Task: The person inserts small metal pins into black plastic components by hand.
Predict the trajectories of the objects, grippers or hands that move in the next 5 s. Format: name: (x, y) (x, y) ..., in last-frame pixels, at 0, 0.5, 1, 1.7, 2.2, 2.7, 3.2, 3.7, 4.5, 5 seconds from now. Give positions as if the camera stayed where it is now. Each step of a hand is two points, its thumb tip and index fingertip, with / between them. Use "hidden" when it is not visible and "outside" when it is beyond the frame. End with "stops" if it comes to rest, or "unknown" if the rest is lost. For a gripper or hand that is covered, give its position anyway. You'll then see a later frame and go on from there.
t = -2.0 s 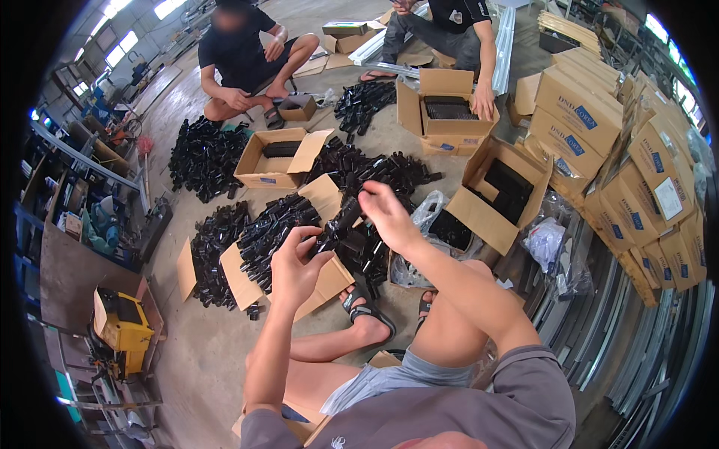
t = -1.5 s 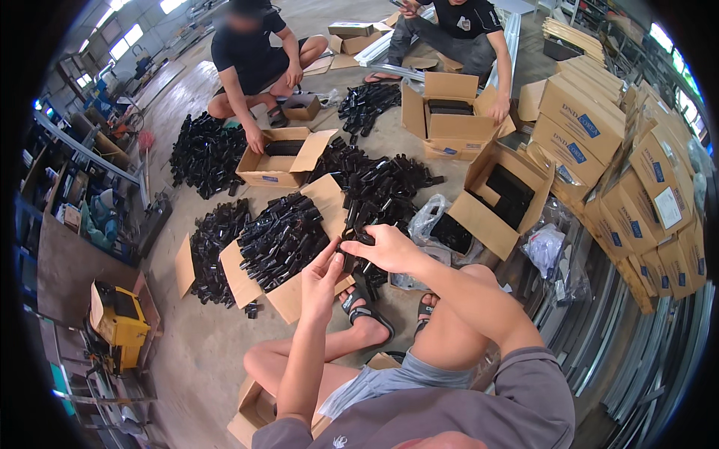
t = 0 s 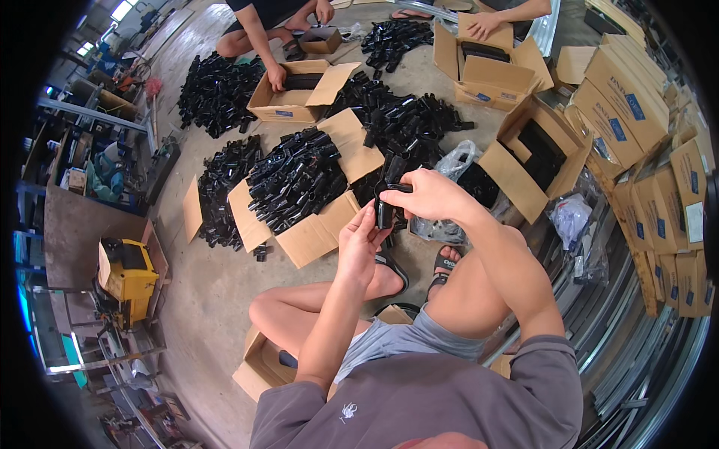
black plastic T-shaped component: (389, 193) (388, 193) (388, 195) (392, 196) (385, 223) (374, 263) (382, 228) (376, 171) (363, 177) (364, 179)
left hand: (370, 210)/(378, 202) (367, 211)/(378, 204) (370, 213)/(382, 207) (381, 219)/(393, 214) (380, 238)/(388, 237) (376, 277)/(381, 275) (377, 247)/(383, 238) (396, 201)/(392, 180) (387, 204)/(364, 188) (389, 205)/(365, 189)
right hand: (383, 196)/(402, 205) (384, 195)/(411, 202) (383, 199)/(409, 205) (383, 194)/(410, 203) (481, 119)/(477, 135) (427, 227)/(428, 226) (437, 218)/(440, 215) (402, 177)/(400, 165) (381, 193)/(381, 184) (380, 191)/(382, 184)

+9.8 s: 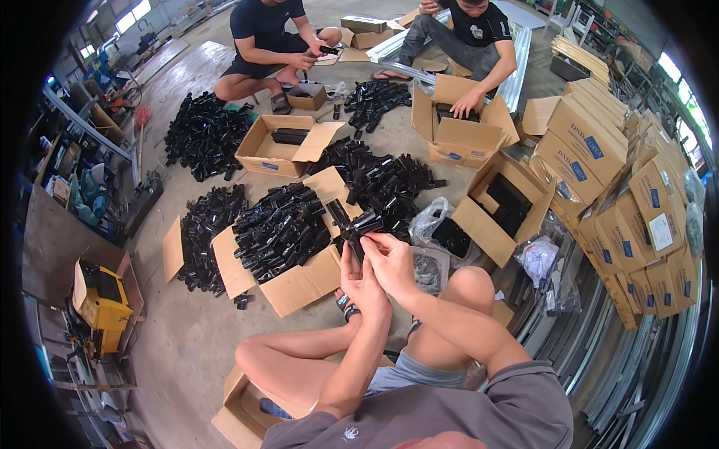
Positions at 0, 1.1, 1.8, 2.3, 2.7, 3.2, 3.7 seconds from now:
black plastic T-shaped component: (351, 230) (352, 250) (373, 252) (387, 241) (400, 231) hidden hidden
right hand: (364, 240)/(364, 236) (355, 257)/(373, 262) (363, 270)/(371, 269) (331, 292)/(333, 258) (370, 250)/(381, 254) (450, 182)/(425, 208) (367, 202)/(370, 205)

